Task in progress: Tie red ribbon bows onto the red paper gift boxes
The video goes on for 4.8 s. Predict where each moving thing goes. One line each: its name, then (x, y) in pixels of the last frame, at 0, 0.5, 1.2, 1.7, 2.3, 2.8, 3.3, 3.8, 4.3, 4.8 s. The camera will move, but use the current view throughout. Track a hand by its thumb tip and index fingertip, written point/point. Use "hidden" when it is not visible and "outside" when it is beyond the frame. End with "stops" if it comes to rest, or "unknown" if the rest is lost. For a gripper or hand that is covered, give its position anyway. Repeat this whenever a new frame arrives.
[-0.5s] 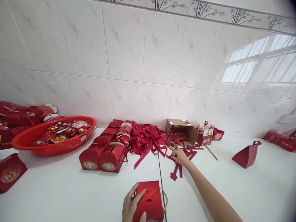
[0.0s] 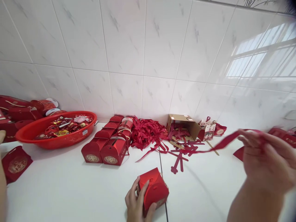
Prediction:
red gift box with gold rope handle: (153, 190) (159, 187) (161, 186) (161, 185) (158, 186) (159, 193) (159, 193) (162, 191) (156, 190) (159, 192)
red satin ribbon: (227, 142) (213, 176) outside outside (173, 195) (169, 207) (170, 209) (153, 179) (157, 182) (159, 183)
left hand: (152, 201)/(148, 182) (147, 186)/(156, 179) (159, 179)/(165, 176) (159, 175)/(163, 178) (149, 174)/(150, 167) (149, 179)/(151, 173) (147, 176)/(152, 179) (118, 178)/(115, 182) (149, 178)/(146, 185) (146, 176)/(136, 187)

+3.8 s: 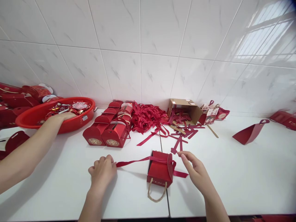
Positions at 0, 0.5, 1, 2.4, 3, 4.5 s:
red satin ribbon: (153, 159) (156, 161) (157, 162) (157, 166) (158, 165) (158, 162)
left hand: (119, 159)/(116, 162) (148, 158)/(145, 164) (145, 156)/(136, 166) (121, 171)/(118, 177) (121, 179)/(117, 187) (119, 152)/(117, 150)
right hand: (181, 155)/(176, 155) (165, 160)/(171, 165) (173, 165)/(177, 167) (186, 165)/(188, 170) (196, 167)/(197, 168) (200, 159)/(199, 158)

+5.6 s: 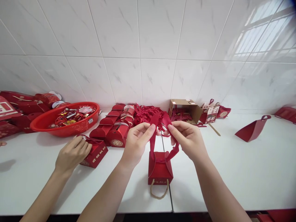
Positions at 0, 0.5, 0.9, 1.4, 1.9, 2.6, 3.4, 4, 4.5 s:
red satin ribbon: (160, 157) (161, 147) (160, 144) (160, 163) (160, 161) (160, 163) (158, 165) stops
left hand: (156, 126)/(158, 133) (161, 136)/(163, 145) unknown
right hand: (169, 127)/(167, 130) (169, 139)/(162, 141) (171, 140)/(162, 141) (206, 164)/(205, 163) (174, 158)/(169, 151) (167, 166)/(169, 150) (169, 163)/(167, 171) (163, 171)/(165, 173) (167, 169)/(168, 171)

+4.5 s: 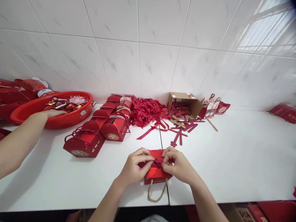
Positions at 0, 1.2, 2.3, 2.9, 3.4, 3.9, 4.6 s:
red gift box with gold rope handle: (157, 166) (159, 162) (266, 106) stops
red gift box with red cord handle: (84, 144) (84, 144) (86, 141) (106, 152) (144, 157) (142, 159) (144, 157)
red satin ribbon: hidden hidden hidden hidden hidden (157, 124) (190, 175)
left hand: (148, 160)/(154, 163) (144, 162)/(145, 167) (100, 143)/(84, 137) (111, 154)/(93, 145) (136, 176)/(146, 184) (138, 160)/(129, 144) (140, 153)/(149, 150)
right hand: (165, 166)/(166, 168) (167, 184)/(166, 152) (211, 165)/(220, 162) (212, 165)/(220, 162) (180, 159)/(182, 149) (155, 126)/(156, 124) (197, 140)/(194, 141)

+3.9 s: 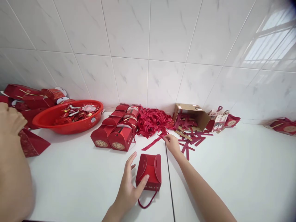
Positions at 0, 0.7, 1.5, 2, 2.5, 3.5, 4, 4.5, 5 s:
red gift box with red cord handle: (149, 172) (151, 169) (152, 170) (150, 170) (149, 170) (150, 175) (150, 175) (160, 177) (160, 177)
red satin ribbon: (163, 134) (201, 195) (184, 191) (173, 189) (205, 184) (158, 189) (158, 189) (148, 164) (156, 168)
left hand: (143, 173)/(135, 155) (146, 165)/(155, 162) (151, 164)/(156, 160) (148, 159)/(153, 161) (141, 161)/(142, 152) (137, 159)/(141, 159) (143, 158)/(142, 167) (120, 165)/(120, 165) (147, 163)/(140, 171)
right hand: (161, 136)/(162, 134) (207, 156)/(203, 156) (169, 164)/(165, 167) (159, 160)/(155, 153) (262, 196)/(241, 193) (150, 166)/(150, 172) (150, 165)/(150, 169) (173, 163)/(170, 161) (169, 165)/(178, 174)

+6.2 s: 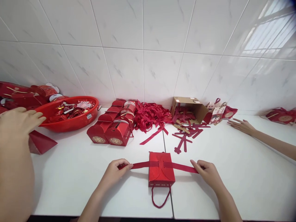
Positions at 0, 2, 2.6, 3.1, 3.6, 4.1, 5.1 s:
red satin ribbon: (161, 165) (161, 160) (165, 164) (168, 137) (166, 151) (166, 140) (161, 162)
left hand: (134, 164)/(130, 170) (96, 158)/(85, 154) (156, 128)/(157, 128) (166, 139)/(165, 149) (162, 143)/(156, 161) (153, 142)/(159, 147) (141, 170)/(144, 177)
right hand: (191, 161)/(205, 171) (200, 146)/(201, 144) (186, 133)/(183, 131) (171, 143)/(170, 143) (177, 147)/(167, 148) (186, 145)/(176, 139) (197, 168)/(195, 169)

